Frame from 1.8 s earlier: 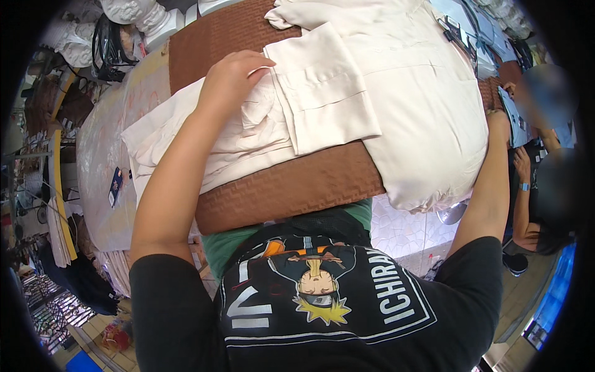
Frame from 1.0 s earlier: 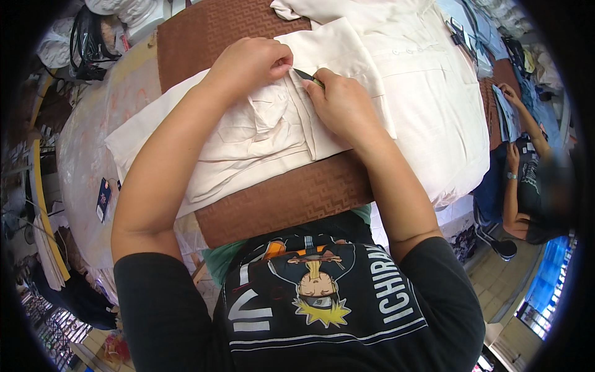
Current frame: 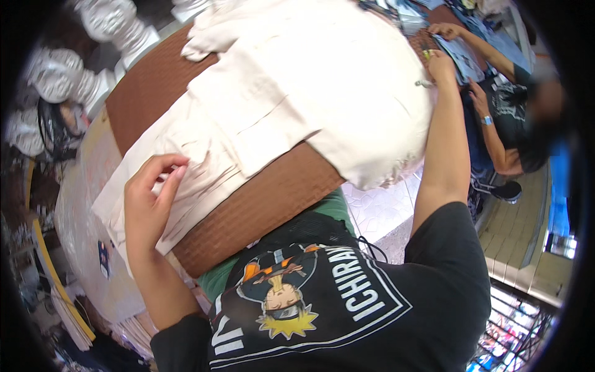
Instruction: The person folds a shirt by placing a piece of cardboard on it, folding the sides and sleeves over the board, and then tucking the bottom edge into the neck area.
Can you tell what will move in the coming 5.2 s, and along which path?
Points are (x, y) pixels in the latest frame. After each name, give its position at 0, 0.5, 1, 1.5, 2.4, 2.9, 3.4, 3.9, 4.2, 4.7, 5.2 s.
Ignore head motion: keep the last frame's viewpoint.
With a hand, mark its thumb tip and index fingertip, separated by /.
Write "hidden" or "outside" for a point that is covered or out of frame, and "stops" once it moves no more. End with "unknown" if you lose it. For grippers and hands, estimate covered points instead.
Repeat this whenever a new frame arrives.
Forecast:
cream button-up shirt: (209, 144) (209, 144) (191, 165) (176, 184) (142, 205) (141, 203) (143, 203) (151, 194) (142, 204) (146, 201) (141, 210)
black and yellow thread snips: (426, 50) (441, 78) (441, 78) hidden hidden hidden hidden hidden hidden hidden hidden
left hand: (180, 170)/(183, 162) (249, 164)/(248, 148) (304, 131)/(271, 98) (287, 151)/(272, 120) (118, 240)/(128, 216) (128, 237)/(130, 229) (125, 243)/(119, 238) (125, 189)/(120, 170) (124, 190)/(119, 170) (125, 188)/(120, 168) (127, 191)/(121, 165)
right hand: (430, 50)/(431, 50) (370, 54)/(371, 56) (306, 107)/(306, 110) (272, 74)/(248, 73) (124, 150)/(125, 144) (117, 149)/(121, 143) (117, 153)/(121, 148) (113, 153)/(116, 144) (159, 141)/(164, 131) (186, 165)/(189, 161) (196, 183)/(199, 186)

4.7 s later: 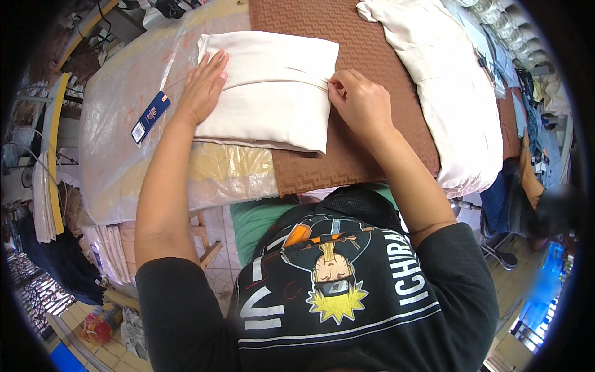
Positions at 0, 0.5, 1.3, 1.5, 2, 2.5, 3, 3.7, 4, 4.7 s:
cream button-up shirt: (268, 91) (266, 93) (265, 93) (264, 93) (240, 99) (253, 92) (255, 89) (263, 89) (257, 91) (252, 74)
left hand: (224, 75)/(227, 55) (221, 81)/(229, 54) (221, 83)/(228, 53) (220, 82)/(228, 52) (172, 78)/(166, 54) (192, 124)/(179, 125) (193, 117)/(184, 110) (214, 43)/(209, 42) (193, 53)/(208, 38) (187, 75)/(202, 65)
right hand: (335, 85)/(339, 85) (342, 105)/(350, 108) (317, 112)/(323, 94) (308, 101)/(308, 86) (309, 116)/(302, 102) (209, 143)/(201, 108) (202, 138)/(197, 108) (209, 129)/(201, 115) (208, 133)/(201, 118) (200, 107)/(204, 103)

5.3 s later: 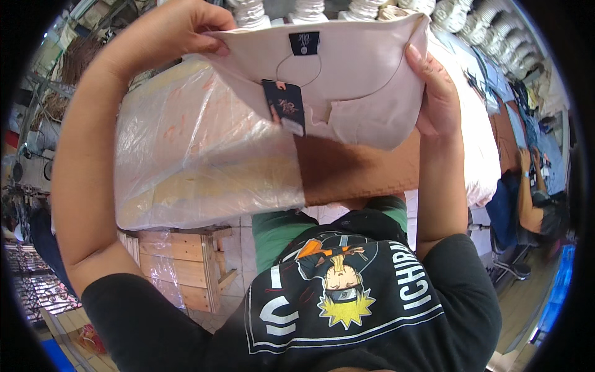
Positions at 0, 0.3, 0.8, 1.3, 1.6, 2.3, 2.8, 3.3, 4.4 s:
cream button-up shirt: (325, 84) (352, 154) (341, 166) (340, 167) (340, 168) (343, 166) (345, 150) (348, 143) (344, 141)
navy blue hang tags: (284, 107) (327, 182) (323, 163) (321, 161) (319, 162) (321, 156) (326, 141) (329, 125) (328, 125)
left hand: (222, 51)/(231, 44) (256, 94)/(264, 78) (302, 98)/(291, 104) (284, 103)/(282, 112) (281, 99)/(276, 106) (296, 137)/(288, 139) (300, 116)/(290, 118) (295, 110)/(277, 105) (342, 181)/(343, 182)
right hand: (410, 50)/(389, 43) (416, 91)/(397, 86) (376, 108)/(368, 109) (378, 106)/(371, 106) (378, 104)/(373, 103) (382, 132)/(378, 128) (387, 120)/(384, 113) (394, 112)/(393, 106) (332, 85)/(330, 79)

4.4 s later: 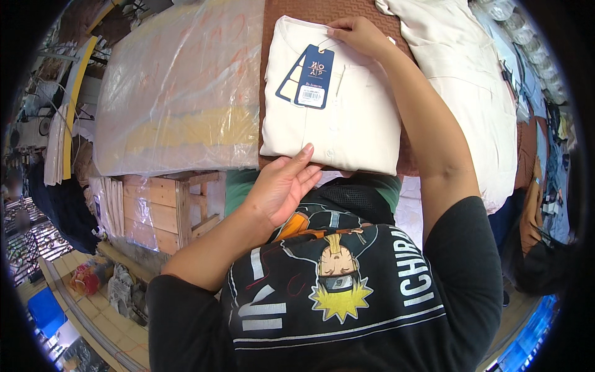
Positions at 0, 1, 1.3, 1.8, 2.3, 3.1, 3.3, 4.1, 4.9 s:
navy blue hang tags: (310, 76) (308, 75) (307, 72) (309, 62) (308, 63) (318, 59) (321, 60) (325, 59) (314, 70)
left hand: (307, 146)/(314, 146) (294, 111)/(290, 96) (291, 106)/(288, 92) (296, 98)/(291, 79) (280, 85)/(279, 65) (290, 62)/(295, 56) (292, 65)/(297, 58) (293, 78)/(296, 73) (295, 102)/(301, 83)
right hand: (331, 33)/(331, 27) (319, 108)/(322, 94) (317, 104)/(322, 97) (323, 87)/(327, 83) (331, 88)/(331, 83) (325, 71)/(322, 63) (327, 69)/(322, 64) (316, 81)/(310, 72) (325, 84)/(330, 77)

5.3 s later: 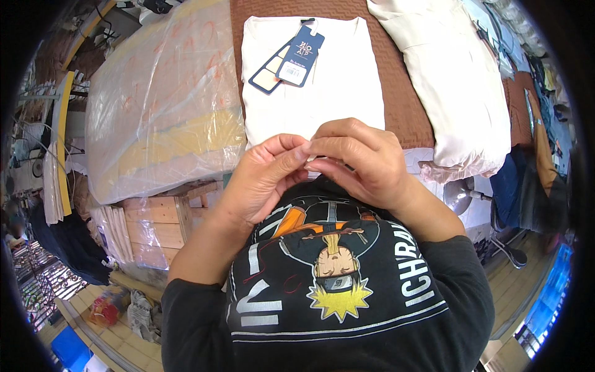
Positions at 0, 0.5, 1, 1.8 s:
left hand: (297, 148)/(306, 141) (305, 138)/(314, 130) (312, 146)/(324, 134) (361, 329)/(399, 307)
right hand: (318, 160)/(317, 146) (324, 152)/(320, 142) (329, 158)/(330, 142) (429, 203)/(440, 193)

